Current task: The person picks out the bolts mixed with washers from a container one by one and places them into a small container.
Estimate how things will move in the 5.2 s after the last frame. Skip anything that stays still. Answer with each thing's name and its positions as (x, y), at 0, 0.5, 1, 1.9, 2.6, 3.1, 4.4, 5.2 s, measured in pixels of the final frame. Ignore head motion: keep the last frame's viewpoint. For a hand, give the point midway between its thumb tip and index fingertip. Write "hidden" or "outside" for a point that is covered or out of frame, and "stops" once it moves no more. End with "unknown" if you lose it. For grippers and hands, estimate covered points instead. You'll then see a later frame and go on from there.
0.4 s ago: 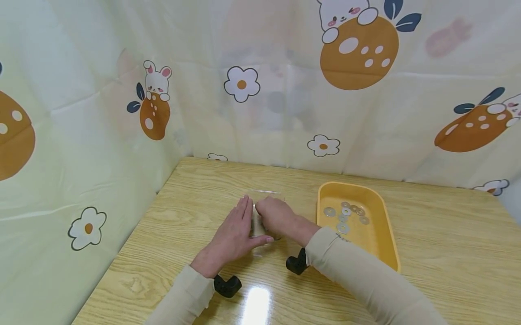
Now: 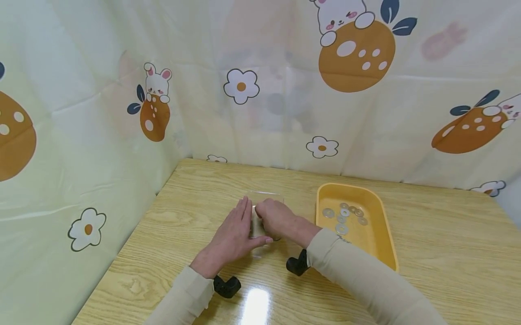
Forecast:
right hand: (270, 217) (272, 211) (281, 206) (321, 208) (336, 232) (338, 252) (348, 257) (368, 277)

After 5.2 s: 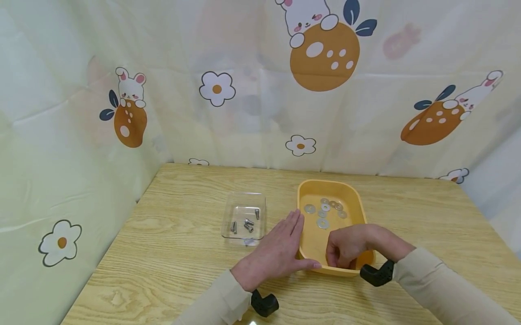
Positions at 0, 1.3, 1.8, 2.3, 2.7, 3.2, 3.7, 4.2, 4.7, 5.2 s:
small silver bolt: hidden (331, 244) (325, 228) (311, 216) (295, 212) (276, 212) (251, 218) (244, 227) hidden hidden
left hand: (318, 235) (318, 235) (309, 229) (291, 221) (278, 217) unknown
right hand: (347, 268) (331, 237) (326, 221) (315, 210) (300, 205) (281, 205) (257, 210) (249, 222) (250, 226) unknown

